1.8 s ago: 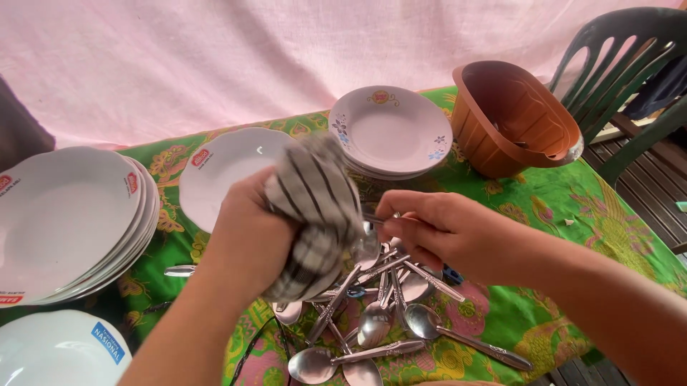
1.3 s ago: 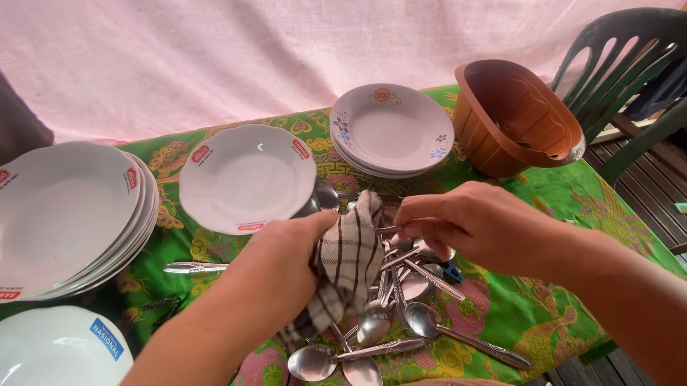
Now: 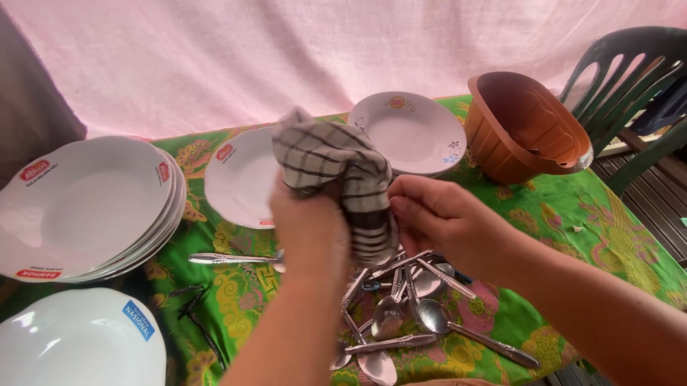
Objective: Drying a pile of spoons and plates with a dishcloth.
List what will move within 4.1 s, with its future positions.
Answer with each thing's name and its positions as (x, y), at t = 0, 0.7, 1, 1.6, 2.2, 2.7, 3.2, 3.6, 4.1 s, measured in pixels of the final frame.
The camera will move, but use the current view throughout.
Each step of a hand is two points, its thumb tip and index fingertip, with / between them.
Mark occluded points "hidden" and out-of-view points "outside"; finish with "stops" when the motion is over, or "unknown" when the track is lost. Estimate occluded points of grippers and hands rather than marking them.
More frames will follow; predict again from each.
checked dishcloth: (343, 177) (307, 218) (306, 210) (309, 195) (342, 256) (327, 310) (359, 262) (334, 175) (340, 196)
metal spoon: hidden (348, 232) (351, 225) (358, 214) hidden hidden hidden hidden hidden
left hand: (342, 166)/(343, 142) (305, 190)/(316, 181) (303, 203)/(276, 169) (303, 182)/(312, 163) (315, 247)/(334, 237) (321, 247)/(340, 235) (326, 244)/(353, 226) (338, 167)/(322, 142) (341, 190)/(346, 180)
right hand: (395, 204)/(382, 216) (360, 237)/(355, 254) (346, 234)/(344, 250) (373, 224)/(370, 240) (389, 239)/(373, 234) (382, 267)/(379, 270) (396, 246)/(374, 246) (371, 207)/(350, 194) (363, 231)/(348, 228)

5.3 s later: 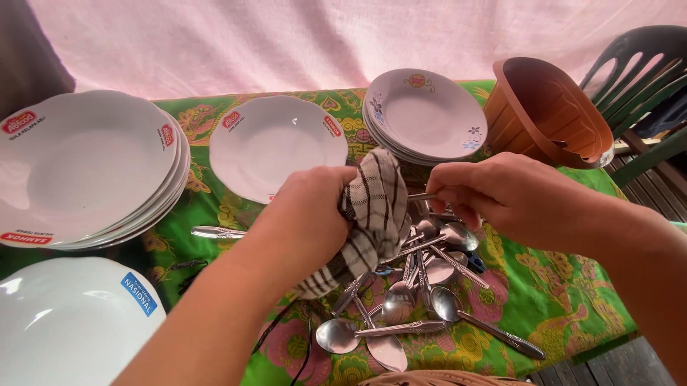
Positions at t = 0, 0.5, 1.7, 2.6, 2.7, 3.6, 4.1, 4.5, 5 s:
checked dishcloth: (370, 220) (362, 118) (366, 167) (369, 134) (363, 121) (348, 124) (363, 134) (386, 150) (440, 236)
metal spoon: (416, 197) (413, 158) hidden (398, 128) (421, 174) (407, 186) (424, 170) (437, 159) (451, 147)
left hand: (348, 208)/(369, 187) (366, 118)/(371, 105) (351, 151)/(363, 129) (367, 118)/(383, 90) (344, 70)/(375, 47) (321, 60)/(354, 59) (328, 81)/(370, 66) (369, 126)/(388, 134) (427, 216)/(450, 211)
right hand: (452, 199)/(441, 206) (425, 174)/(421, 196) (409, 205)/(406, 224) (437, 160)/(447, 178) (445, 194)/(466, 205) (428, 191)/(445, 214) (428, 168)/(436, 191) (404, 221)/(386, 224) (481, 112)/(462, 104)

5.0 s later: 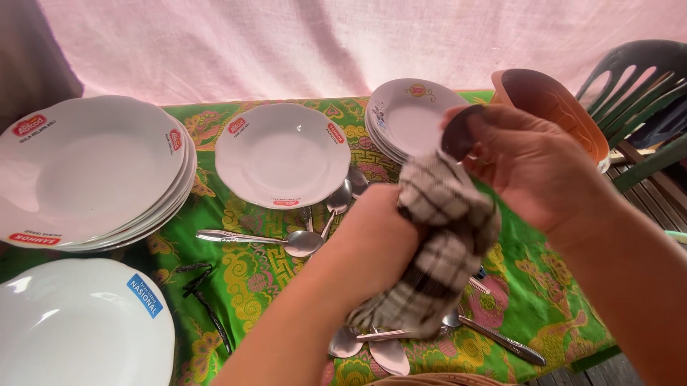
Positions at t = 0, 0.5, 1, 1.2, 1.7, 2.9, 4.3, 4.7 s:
checked dishcloth: (440, 241) (425, 269) (412, 132) (458, 212) (408, 186) (399, 218) (367, 162) (388, 160)
metal spoon: (451, 155) (473, 148) hidden hidden hidden (384, 165) hidden (411, 120)
left hand: (428, 222)/(450, 217) (422, 212)/(418, 196) (409, 147)/(402, 122) (448, 122)/(459, 93) (388, 105)/(361, 101) (383, 124)/(383, 144) (307, 77)/(356, 77) (350, 67)/(396, 84)
right hand: (480, 122)/(461, 114) (517, 102)/(509, 80) (436, 138)/(414, 126) (458, 148)/(438, 147) (423, 173)/(404, 130) (418, 208)/(391, 166) (433, 189)/(391, 158) (451, 176)/(449, 181)

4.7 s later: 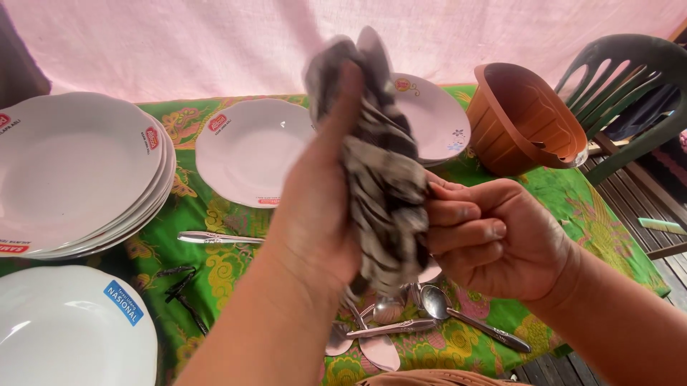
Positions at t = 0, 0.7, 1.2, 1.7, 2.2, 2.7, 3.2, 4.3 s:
checked dishcloth: (378, 166) (355, 162) (361, 166) (360, 150) (335, 156) (345, 158) (341, 155) (376, 122)
metal spoon: (399, 123) hidden hidden hidden (380, 179) (389, 190) (400, 196) (424, 230)
left hand: (337, 71)/(384, 88) (335, 79)/(345, 101) (347, 102)/(347, 110) (312, 105)/(369, 112) (281, 83)/(334, 108) (341, 110)/(342, 107) (347, 137)/(350, 115) (402, 137)/(345, 117)
right hand: (441, 180)/(440, 185) (417, 188)/(400, 192) (399, 201)/(394, 211) (416, 181)/(386, 178) (423, 200)/(393, 213) (400, 201)/(381, 220) (419, 189)/(401, 213) (413, 203)/(394, 215)

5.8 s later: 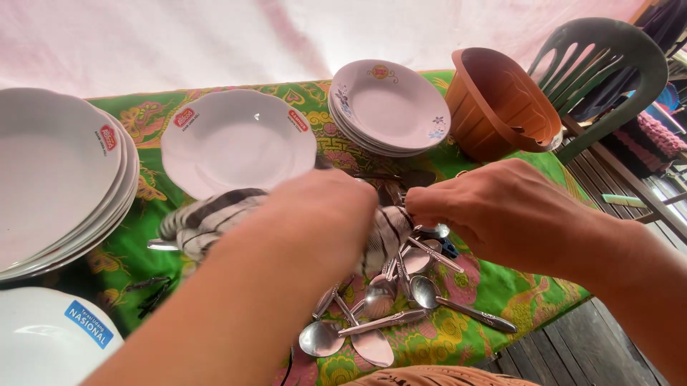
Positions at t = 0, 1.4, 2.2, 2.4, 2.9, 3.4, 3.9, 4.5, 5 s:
checked dishcloth: (370, 231) (403, 138) (428, 174) (440, 179) (476, 184) (564, 179) (369, 235) (305, 270) (360, 257)
metal spoon: hidden (425, 116) (449, 126) (468, 115) (488, 113) (503, 113) hidden hidden hidden
metal spoon: (166, 246) (166, 246) (166, 246) (166, 246) (166, 246) (166, 246) (166, 246) (206, 304) (391, 177)
black cord: (152, 300) (152, 300) (152, 300) (152, 300) (152, 300) (152, 300) (152, 300) (173, 340) (212, 348)
left hand: (339, 183)/(343, 172) (408, 167)/(406, 163) (439, 178)/(439, 210) (434, 199)/(435, 197) (476, 153)/(476, 160) (583, 155)/(564, 134) (356, 201)/(338, 191) (268, 251)/(261, 236) (361, 214)/(350, 205)
right hand: (423, 216)/(428, 213) (441, 124)/(425, 108) (469, 119)/(474, 95) (491, 101)/(492, 72) (488, 142)/(474, 152) (543, 109)/(511, 118) (378, 186)/(363, 190) (317, 251)/(300, 240) (403, 155)/(391, 159)

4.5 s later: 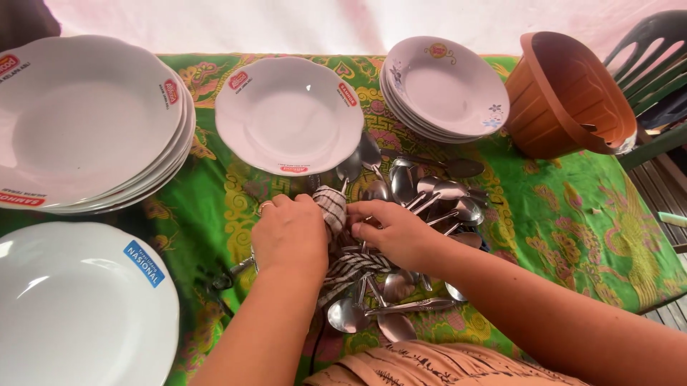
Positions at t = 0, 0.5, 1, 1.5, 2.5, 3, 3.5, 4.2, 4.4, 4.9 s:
checked dishcloth: (338, 247) (399, 239) (359, 256) (397, 243) (355, 99) (379, 112) (381, 145) (372, 109) (293, 122) (401, 116)
metal spoon: (247, 263) (436, 165) (399, 231) (396, 143) (437, 184) (460, 198) (421, 174) (435, 189) stops
black cord: (217, 289) (258, 299) stops
left hand: (306, 223)/(300, 208) (406, 197)/(394, 187) (344, 192)/(336, 189) (384, 188)/(377, 181) (396, 74)/(388, 73) (424, 102)/(389, 64) (384, 103)/(368, 81) (417, 102)/(363, 67) (279, 23)/(286, 63) (403, 80)/(380, 65)
right hand: (352, 230)/(336, 217) (451, 146)/(436, 148) (389, 200)/(399, 195) (395, 163)/(380, 162) (419, 174)/(397, 173) (430, 157)/(420, 177) (418, 156)/(411, 174) (427, 160)/(431, 190) (430, 181)/(415, 214) (419, 179)/(404, 211)

